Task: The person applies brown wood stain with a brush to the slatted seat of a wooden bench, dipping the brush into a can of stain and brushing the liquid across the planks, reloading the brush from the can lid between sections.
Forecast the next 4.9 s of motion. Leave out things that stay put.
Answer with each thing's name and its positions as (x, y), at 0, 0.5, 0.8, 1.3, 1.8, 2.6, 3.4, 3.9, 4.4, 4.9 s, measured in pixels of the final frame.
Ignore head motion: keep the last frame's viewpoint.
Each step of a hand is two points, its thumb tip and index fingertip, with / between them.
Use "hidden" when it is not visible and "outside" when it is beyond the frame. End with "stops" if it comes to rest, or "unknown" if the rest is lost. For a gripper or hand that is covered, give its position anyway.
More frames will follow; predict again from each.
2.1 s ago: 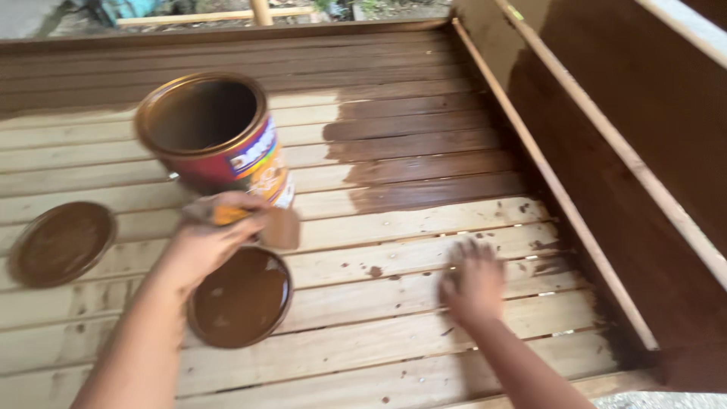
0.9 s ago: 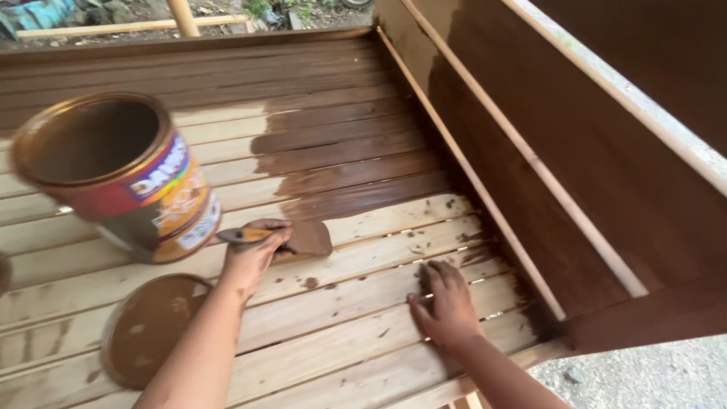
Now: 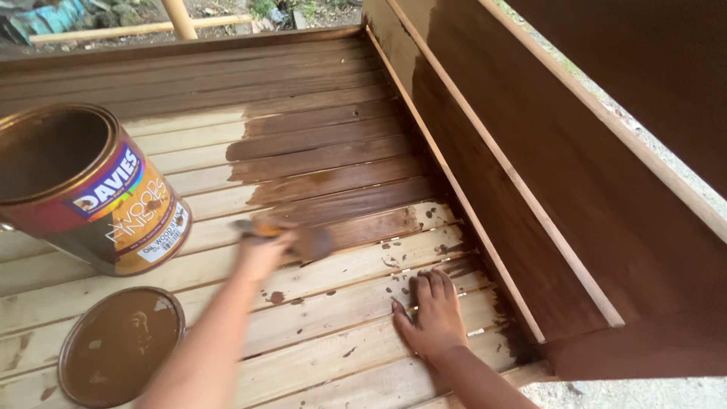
paintbrush with orange and grey handle: (286, 235) (350, 224) (412, 214) (243, 249) (423, 204) (281, 242) (389, 214) (357, 229) (378, 222) (350, 228)
left hand: (293, 235)/(292, 228) (357, 223)/(349, 227) (415, 207)/(403, 211) (249, 245)/(250, 237) (426, 197)/(414, 194) (285, 241)/(287, 228) (393, 208)/(386, 206) (363, 228)/(361, 221) (382, 224)/(374, 204) (355, 226)/(354, 224)
right hand: (398, 306)/(418, 280) (380, 301)/(407, 274) (381, 304)/(408, 275) (380, 299)/(406, 274) (378, 312)/(405, 277) (379, 300)/(405, 274) (378, 307)/(403, 275) stops

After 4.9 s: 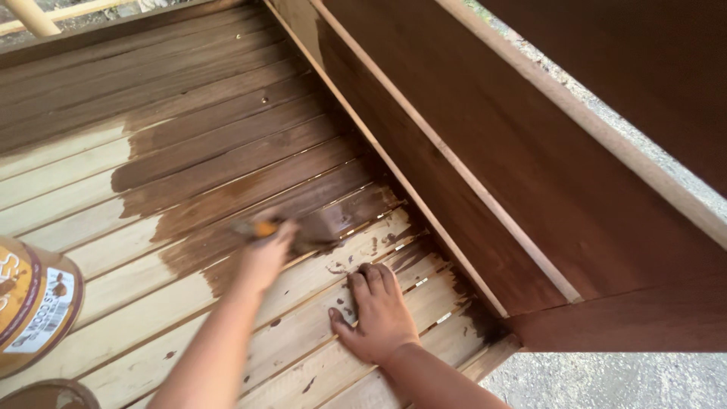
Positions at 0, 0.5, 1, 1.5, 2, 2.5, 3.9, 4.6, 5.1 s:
paintbrush with orange and grey handle: (290, 229) (362, 183) (338, 203) (342, 205) (379, 189) (393, 193) (264, 243) (362, 173) (204, 242)
left hand: (293, 226)/(293, 223) (362, 177)/(361, 177) (342, 199)/(340, 189) (351, 205)/(344, 190) (394, 189)/(386, 167) (404, 182)/(394, 164) (275, 234)/(270, 239) (365, 163)/(361, 167) (220, 229)/(221, 235)
right hand: (334, 313)/(354, 274) (335, 325)/(356, 275) (334, 317)/(354, 275) (335, 317)/(356, 276) (336, 328)/(356, 277) (336, 328)/(345, 274) (334, 312)/(353, 273) (335, 322)/(357, 276) (334, 311)/(354, 272)

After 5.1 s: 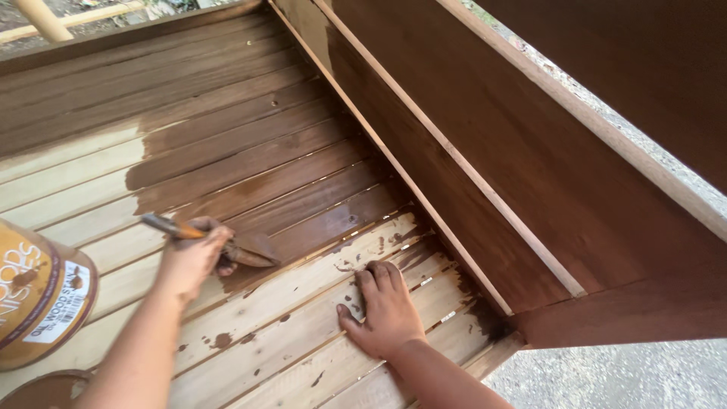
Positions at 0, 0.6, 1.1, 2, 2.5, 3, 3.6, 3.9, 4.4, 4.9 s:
paintbrush with orange and grey handle: (214, 241) (349, 181) (359, 178) (184, 260) (335, 199) (144, 302) (385, 189) (338, 210) (20, 405) outside
left hand: (230, 228)/(231, 234) (361, 184)/(359, 175) (373, 181)/(369, 166) (201, 256)/(203, 243) (343, 198)/(342, 191) (166, 300)/(168, 284) (390, 187)/(389, 179) (344, 208)/(339, 203) (39, 387)/(37, 369) (57, 404)/(44, 403)
right hand: (341, 309)/(361, 271) (343, 315)/(362, 274) (341, 313)/(361, 274) (344, 303)/(365, 269) (345, 303)/(367, 271) (343, 300)/(364, 265) (348, 315)/(355, 268) (347, 300)/(370, 262) (275, 321)/(292, 264) outside/(147, 338)

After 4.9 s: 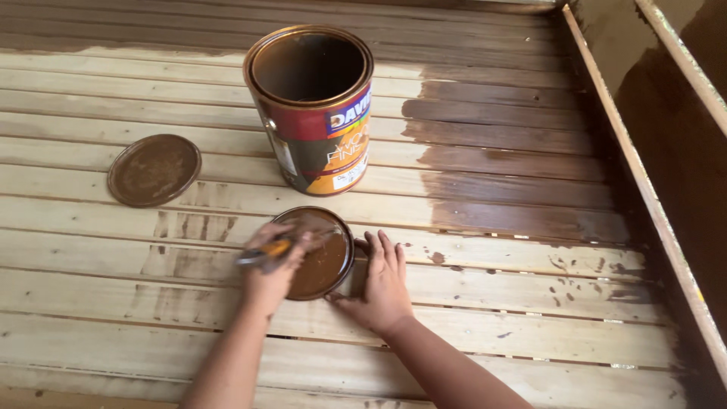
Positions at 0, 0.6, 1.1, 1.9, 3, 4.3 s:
paintbrush with orange and grey handle: (290, 244) (234, 261) (427, 238) (546, 255) (613, 260) (619, 260)
left hand: (308, 239)/(297, 234) (248, 253)/(248, 241) (445, 245)/(441, 238) (559, 264)/(555, 251) (613, 263)/(611, 259) (625, 262)/(618, 258)
right hand: (330, 298)/(373, 232) (342, 309)/(372, 239) (524, 361)/(553, 321) (577, 369)/(610, 355) (571, 368)/(616, 351) (571, 370)/(616, 353)

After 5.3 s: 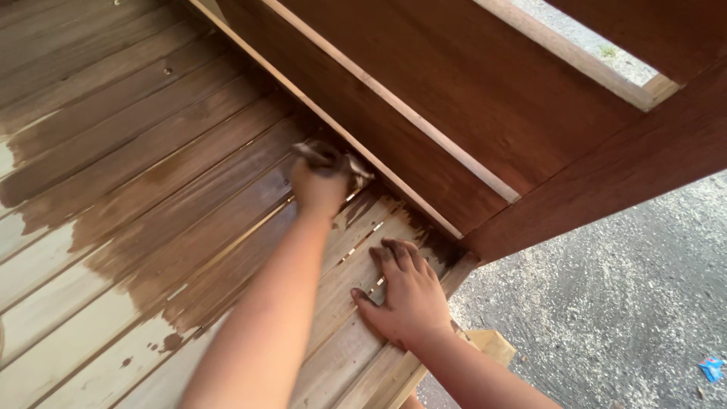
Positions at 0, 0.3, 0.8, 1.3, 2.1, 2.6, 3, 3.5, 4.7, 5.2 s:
paintbrush with orange and grey handle: (335, 162) (278, 192) (253, 256) (309, 199) (326, 168) (337, 163) (212, 271) (172, 297) (273, 219) (103, 362)
left hand: (344, 162)/(335, 163) (298, 187)/(282, 168) (276, 270)/(260, 235) (319, 204)/(314, 192) (335, 162)/(328, 158) (343, 159)/(332, 152) (215, 266)/(211, 262) (173, 294)/(170, 288) (276, 212)/(268, 214) (115, 349)/(112, 348)
right hand: (356, 295)/(377, 247) (357, 292)/(377, 243) (358, 288)/(378, 244) (358, 289)/(379, 244) (358, 292)/(378, 247) (359, 291)/(378, 245) (362, 282)/(382, 237) (353, 284)/(388, 230) (361, 271)/(380, 234) (326, 312)/(358, 263)

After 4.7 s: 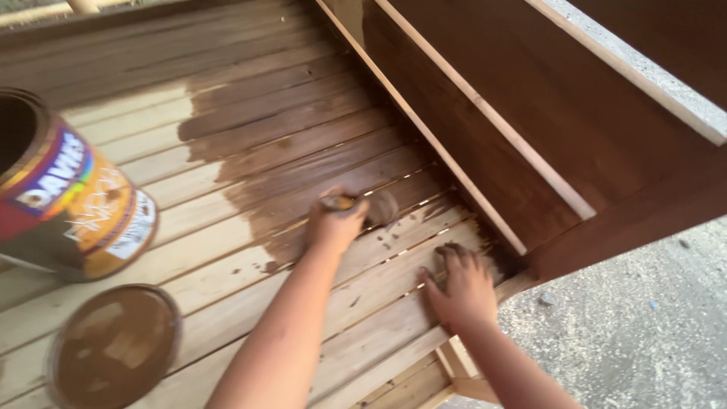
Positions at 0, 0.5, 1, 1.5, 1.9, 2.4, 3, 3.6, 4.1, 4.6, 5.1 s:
paintbrush with orange and grey handle: (360, 206) (208, 276) (400, 194) (373, 204) (199, 270) (63, 349) (32, 385) (220, 289) (382, 230) (430, 210) (238, 299)
left hand: (366, 200)/(357, 201) (220, 269)/(216, 269) (406, 185)/(393, 172) (380, 200)/(373, 198) (205, 259)/(205, 263) (70, 330)/(74, 332) (48, 371)/(53, 364) (226, 275)/(227, 271) (389, 225)/(376, 214) (437, 205)/(422, 189) (250, 295)/(247, 291)
right hand: (422, 270)/(444, 245) (385, 294)/(421, 262) (378, 303)/(419, 268) (380, 302)/(419, 270) (354, 299)/(396, 248) (173, 385)/(212, 281) (171, 383)/(209, 287) (354, 292)/(387, 251) (417, 293)/(448, 267) (411, 296)/(442, 269) (408, 289)/(441, 264)

